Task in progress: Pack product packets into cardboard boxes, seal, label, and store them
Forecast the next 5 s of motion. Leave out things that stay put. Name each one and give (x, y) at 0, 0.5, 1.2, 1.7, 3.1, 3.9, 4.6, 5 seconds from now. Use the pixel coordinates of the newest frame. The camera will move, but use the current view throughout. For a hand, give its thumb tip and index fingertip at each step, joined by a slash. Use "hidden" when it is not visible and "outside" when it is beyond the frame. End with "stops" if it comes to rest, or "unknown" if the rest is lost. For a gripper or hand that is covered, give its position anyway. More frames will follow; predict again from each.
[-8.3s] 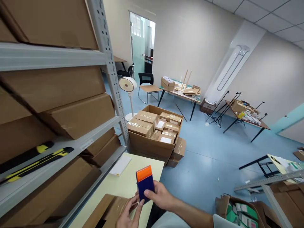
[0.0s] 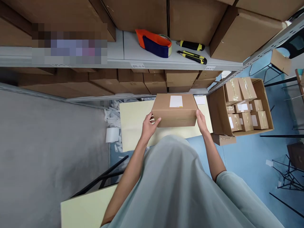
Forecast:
small brown cardboard box: (175, 110) (174, 117) stops
white label with yellow corner: hidden hidden (197, 100) (197, 100) (207, 99) (218, 103) (170, 119) (163, 118)
left hand: (161, 119)/(156, 112) (161, 127)/(158, 126) (187, 114)/(186, 109) (194, 111)/(193, 108) (199, 104)/(200, 99) (207, 99)/(204, 99) (167, 120)/(166, 124) (153, 129)/(156, 128)
right hand: (197, 110)/(192, 105) (189, 123)/(189, 118) (202, 104)/(199, 100) (202, 104)/(198, 104) (215, 95)/(213, 98) (226, 102)/(222, 103) (173, 123)/(175, 121) (165, 120)/(166, 118)

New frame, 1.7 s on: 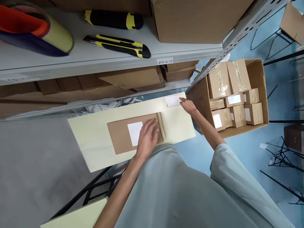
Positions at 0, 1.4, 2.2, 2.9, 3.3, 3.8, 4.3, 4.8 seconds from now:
white label with yellow corner: (175, 100) (188, 99) (196, 109) (113, 157) (83, 171) (49, 190) (59, 184) (70, 179)
left hand: (158, 130)/(159, 123) (177, 106)/(180, 98) (184, 102)/(182, 100) (88, 176)/(107, 164) (43, 214)/(80, 183) outside/(42, 211) outside/(44, 214) outside/(56, 209)
right hand: (182, 105)/(178, 104) (197, 93)/(195, 96) (205, 109)/(202, 109) (116, 164)/(120, 158) (78, 181)/(95, 165) (44, 214)/(73, 179) (59, 202)/(84, 171) (75, 194)/(92, 166)

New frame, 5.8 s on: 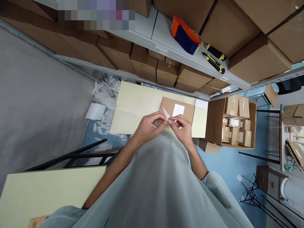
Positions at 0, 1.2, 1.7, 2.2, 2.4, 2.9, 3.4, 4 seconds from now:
white label with yellow corner: (166, 115) (159, 116) (170, 110) (183, 113) (184, 114) (194, 107) (164, 128) (179, 115)
right hand: (168, 121)/(168, 121) (167, 118)/(168, 122) (177, 110)/(176, 116) (193, 115)/(189, 117) (190, 118)/(189, 120) (193, 117)/(192, 120) (172, 135)/(170, 139) (183, 117)/(183, 120)

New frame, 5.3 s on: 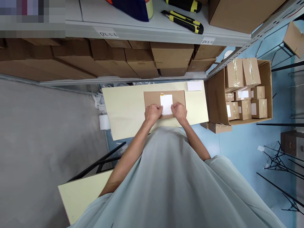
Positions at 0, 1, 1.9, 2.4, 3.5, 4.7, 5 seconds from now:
small brown cardboard box: (165, 104) (165, 104) (165, 104) (165, 104) (165, 104) (179, 99) (205, 114)
white label with yellow corner: (166, 104) (167, 105) (164, 102) (164, 102) (164, 102) (181, 95) (209, 112)
left hand: (162, 107)/(161, 111) (165, 105)/(159, 110) (163, 104)/(165, 94) (162, 108)/(164, 99) (164, 103)/(166, 94) (157, 114)/(155, 113) (179, 122)/(175, 119)
right hand: (172, 105)/(172, 108) (171, 112)/(170, 96) (167, 102)/(170, 93) (166, 105)/(170, 95) (167, 103)/(172, 93) (197, 117)/(205, 103) (218, 137)/(227, 125)

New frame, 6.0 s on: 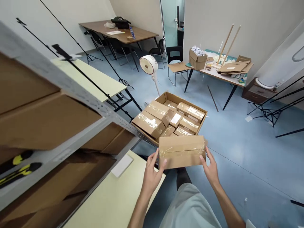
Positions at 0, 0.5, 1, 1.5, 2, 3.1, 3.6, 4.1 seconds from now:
small brown cardboard box: (182, 152) (172, 91) (166, 95) (166, 97) (164, 97) (163, 91) (164, 93) (164, 96)
left hand: (163, 159)/(158, 148) (162, 90)/(159, 88) (159, 95)/(157, 93) (164, 114)/(164, 111) (163, 140)/(164, 137) (168, 103)/(166, 100) (171, 105)/(168, 100) (172, 109)/(170, 106)
right hand: (200, 156)/(205, 146) (177, 99)/(184, 97) (169, 99)/(177, 101) (168, 102)/(170, 99) (164, 101)/(172, 93) (166, 102)/(171, 92) (168, 103)/(170, 93) (164, 105)/(168, 96)

